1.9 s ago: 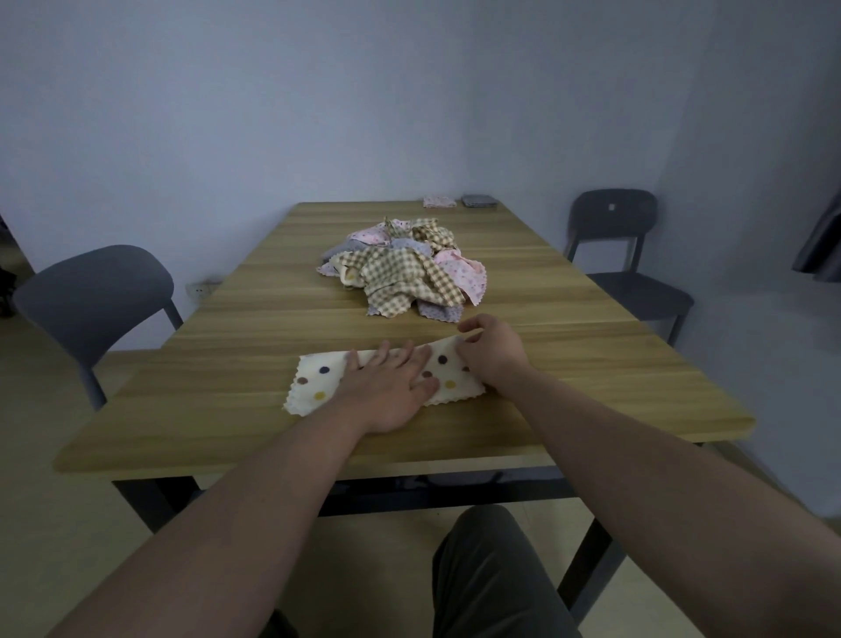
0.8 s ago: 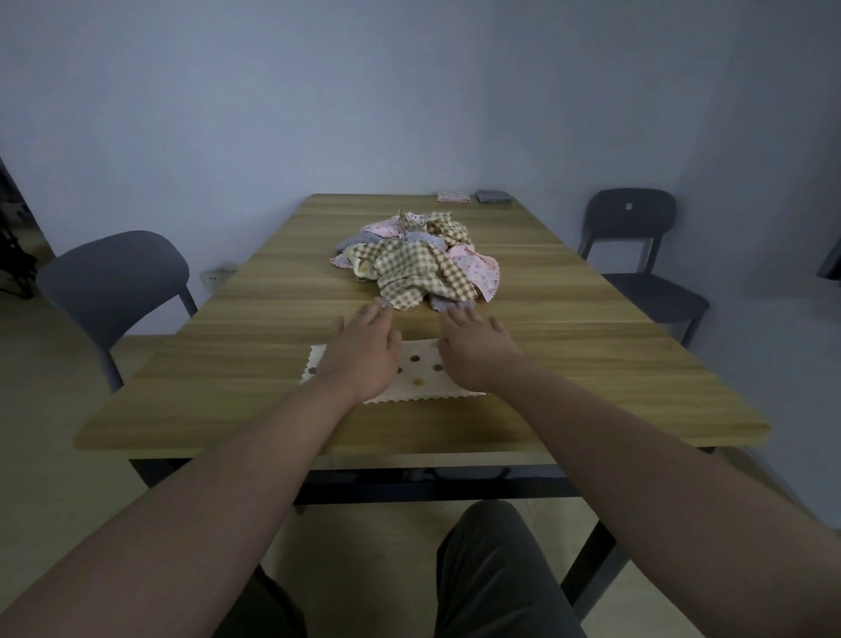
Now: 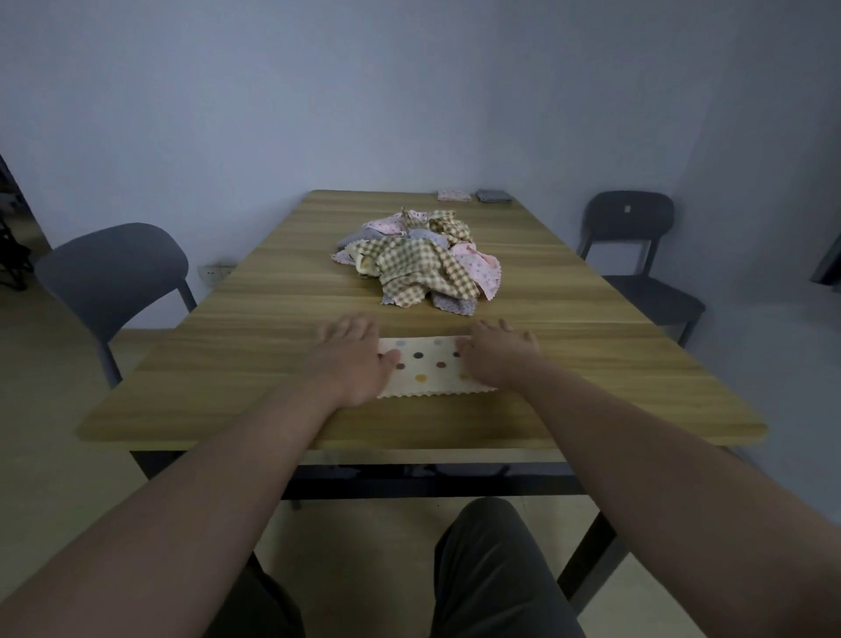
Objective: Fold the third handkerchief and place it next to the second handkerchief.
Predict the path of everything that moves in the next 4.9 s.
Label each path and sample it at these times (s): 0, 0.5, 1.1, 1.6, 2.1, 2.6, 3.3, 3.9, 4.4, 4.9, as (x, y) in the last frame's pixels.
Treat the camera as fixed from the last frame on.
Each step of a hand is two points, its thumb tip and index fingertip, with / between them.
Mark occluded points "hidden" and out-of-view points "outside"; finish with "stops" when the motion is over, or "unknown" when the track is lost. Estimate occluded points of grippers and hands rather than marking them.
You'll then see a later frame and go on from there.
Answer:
cream polka-dot handkerchief: (407, 367) (405, 361) (431, 373) (365, 383) (362, 385) (370, 374) (381, 370) (385, 373) stops
left hand: (393, 347)/(370, 318) (438, 372)/(404, 332) (423, 330)/(405, 314) (319, 355)/(333, 340) (335, 356)/(341, 335) (334, 333)/(339, 318) (363, 400)/(372, 366) (365, 363)/(367, 364) (369, 369)/(368, 370) (371, 371)/(366, 378)
right hand: (462, 340)/(467, 330) (460, 318)/(466, 321) (497, 320)/(499, 336) (375, 336)/(374, 341) (357, 347)/(366, 334) (392, 314)/(388, 314) (418, 396)/(416, 358) (386, 413)/(390, 379) (394, 404)/(413, 388) (399, 412)/(407, 388)

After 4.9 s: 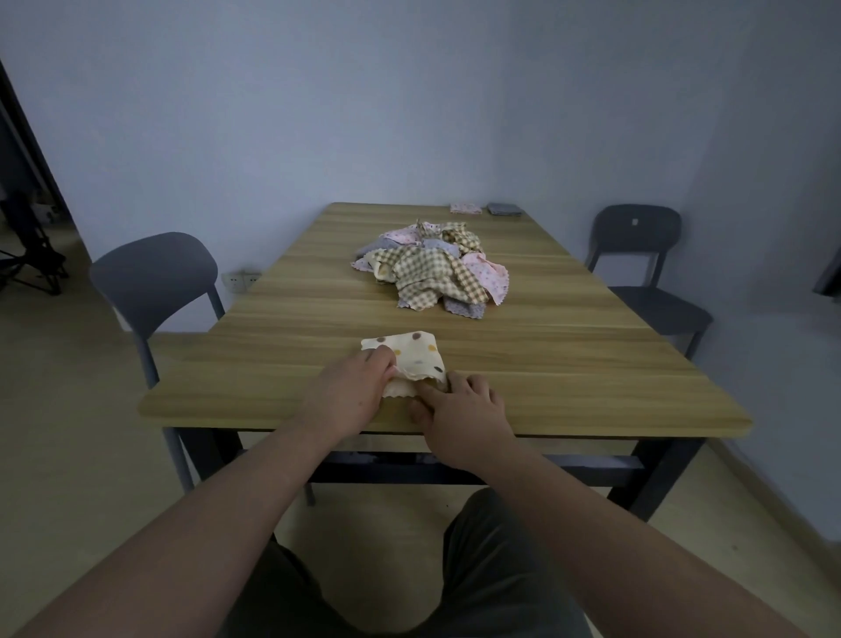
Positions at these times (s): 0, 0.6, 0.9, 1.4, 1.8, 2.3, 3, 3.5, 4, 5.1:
cream polka-dot handkerchief: (406, 362) (414, 366) (416, 372) (415, 372) (431, 375) (438, 370) (429, 368) (426, 370) (421, 368) (413, 371)
left hand: (390, 364)/(385, 370) (399, 333)/(395, 345) (389, 340)/(385, 351) (405, 329)/(399, 339) (447, 336)/(466, 310) (422, 356)/(440, 348) (422, 385)/(424, 377) (393, 382)/(406, 364) (382, 379)/(394, 363) (382, 348)/(388, 347)
right hand: (414, 400)/(421, 381) (417, 402)/(426, 376) (419, 400)/(446, 375) (422, 396)/(429, 368) (446, 392)/(452, 355) (453, 397)/(464, 390) (453, 396)/(455, 372) (455, 376)/(458, 379) (469, 367)/(459, 348) (434, 361)/(437, 367)

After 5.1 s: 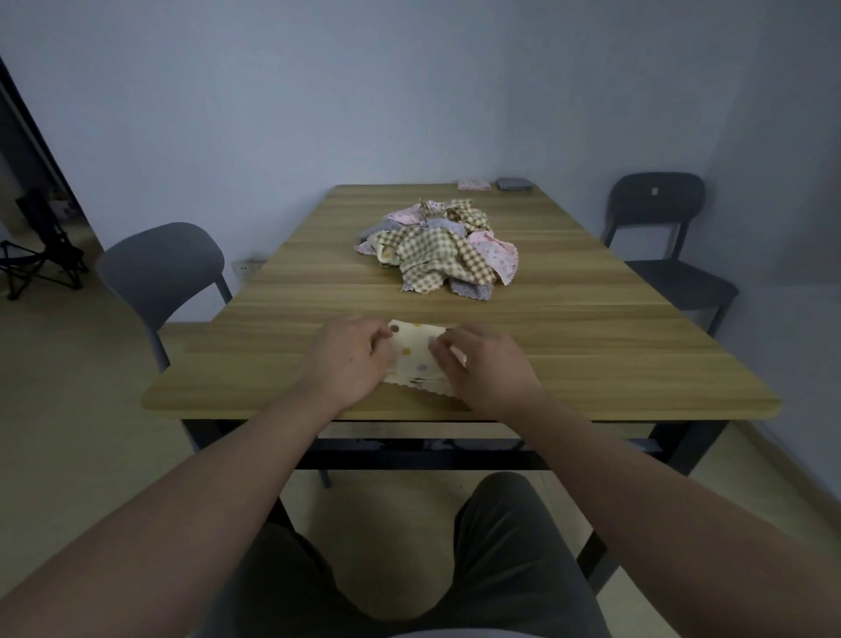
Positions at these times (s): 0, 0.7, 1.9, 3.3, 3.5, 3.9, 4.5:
cream polka-dot handkerchief: (415, 357) (408, 355) (422, 367) outside outside (31, 154) (145, 133)
left hand: (382, 334)/(390, 333) (397, 319)/(395, 307) (404, 326)/(416, 322) outside outside (8, 115)/outside (132, 109)/(149, 104)
right hand: (436, 346)/(439, 352) (419, 359)/(431, 328) (448, 340)/(454, 344) outside/(6, 89) (12, 113)/(34, 130) (55, 124)/(76, 142) (124, 117)/(148, 126)

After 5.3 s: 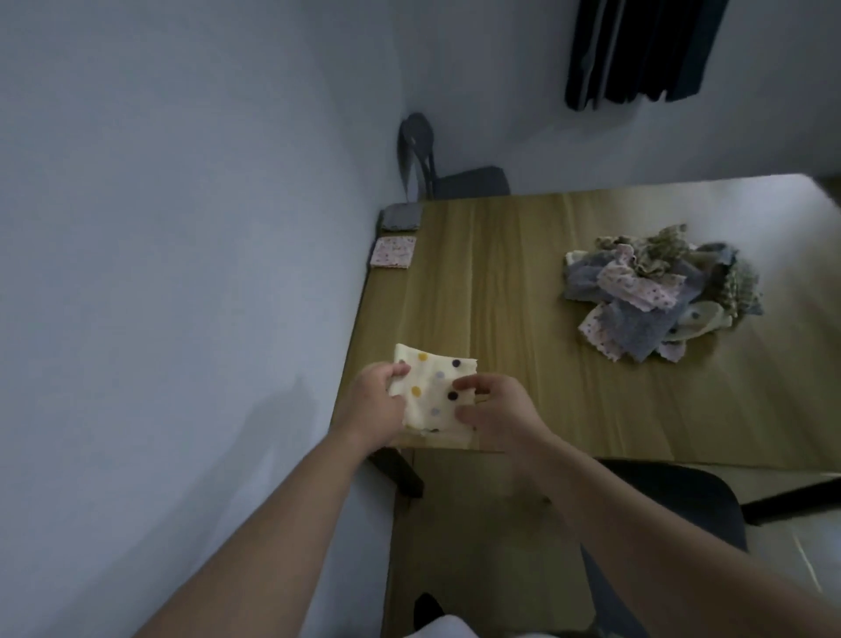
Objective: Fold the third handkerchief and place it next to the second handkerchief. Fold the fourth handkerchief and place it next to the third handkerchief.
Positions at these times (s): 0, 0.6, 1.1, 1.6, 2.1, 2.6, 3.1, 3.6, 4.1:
cream polka-dot handkerchief: (432, 389) (397, 287) (390, 297) stops
left hand: (399, 398)/(407, 365) (378, 286)/(379, 269) (376, 302)/(373, 279) (381, 305)/(388, 292) (495, 427)/(502, 402) (770, 561)/(771, 542) outside outside outside
right hand: (460, 414)/(454, 388) (418, 291)/(412, 280) (406, 298)/(405, 291) (422, 288)/(420, 283) (554, 426)/(551, 415) outside outside outside outside

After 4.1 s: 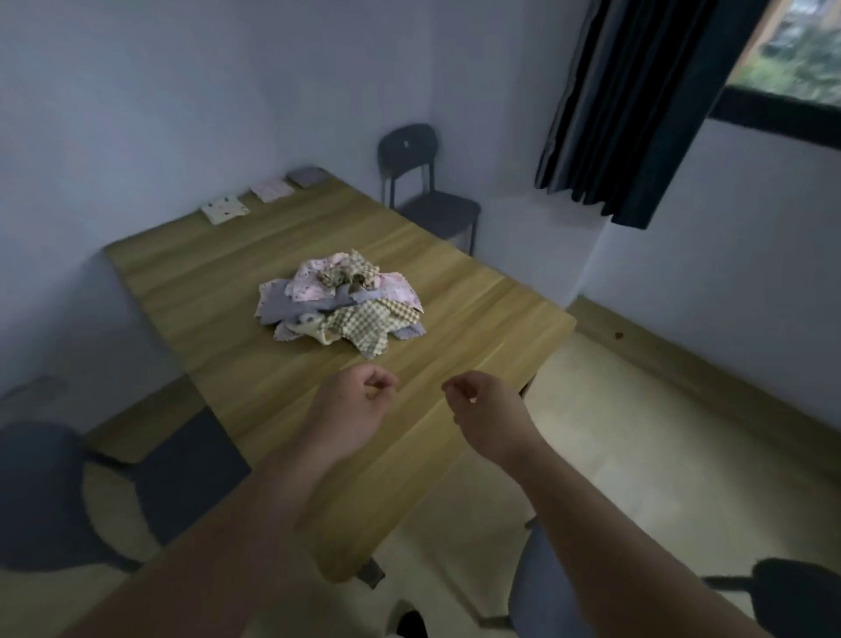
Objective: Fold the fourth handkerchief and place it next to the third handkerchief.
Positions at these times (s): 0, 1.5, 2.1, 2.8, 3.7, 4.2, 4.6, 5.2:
brown gingham handkerchief: (367, 324) (367, 324) (396, 331) (466, 370) (418, 396) (412, 380) (416, 384) (418, 386)
left hand: (393, 386)/(396, 389) (392, 298)/(393, 296) (401, 336)/(392, 312) (465, 341)/(459, 359) (373, 388)/(368, 384) (376, 380)/(379, 381) (399, 415)/(399, 410) (401, 421)/(405, 418)
right hand: (449, 385)/(442, 393) (411, 299)/(404, 299) (418, 320)/(414, 319) (487, 326)/(478, 320) (428, 342)/(437, 347) (439, 337)/(433, 339) (459, 366)/(447, 363) (459, 371)/(455, 372)

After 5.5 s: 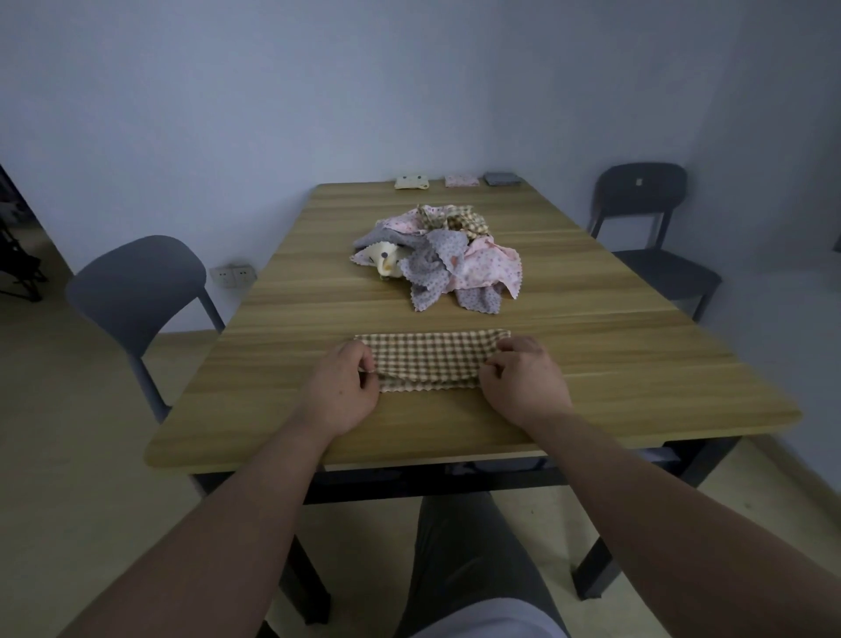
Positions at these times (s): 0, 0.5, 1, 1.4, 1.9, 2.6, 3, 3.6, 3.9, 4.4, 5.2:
brown gingham handkerchief: (430, 359) (432, 359) (432, 360) (432, 359) (432, 360) (442, 360) (442, 360) (442, 360) (440, 353) (448, 358) (404, 360)
left hand: (369, 374)/(369, 370) (370, 376)/(367, 375) (374, 382)/(368, 381) (379, 386)/(370, 385) (380, 376)/(368, 389) (429, 347)/(428, 322) (420, 350)/(411, 328) (440, 365)/(420, 330) (478, 377)/(429, 327) (516, 380)/(449, 328) (358, 359)/(366, 330)
right hand: (491, 369)/(492, 381) (494, 367)/(496, 382) (495, 368)/(498, 387) (491, 368)/(499, 389) (492, 368)/(501, 377) (447, 354)/(442, 329) (471, 348)/(481, 327) (493, 345)/(507, 343) (493, 330)/(499, 318) (510, 317)/(497, 310) (394, 363)/(391, 365)

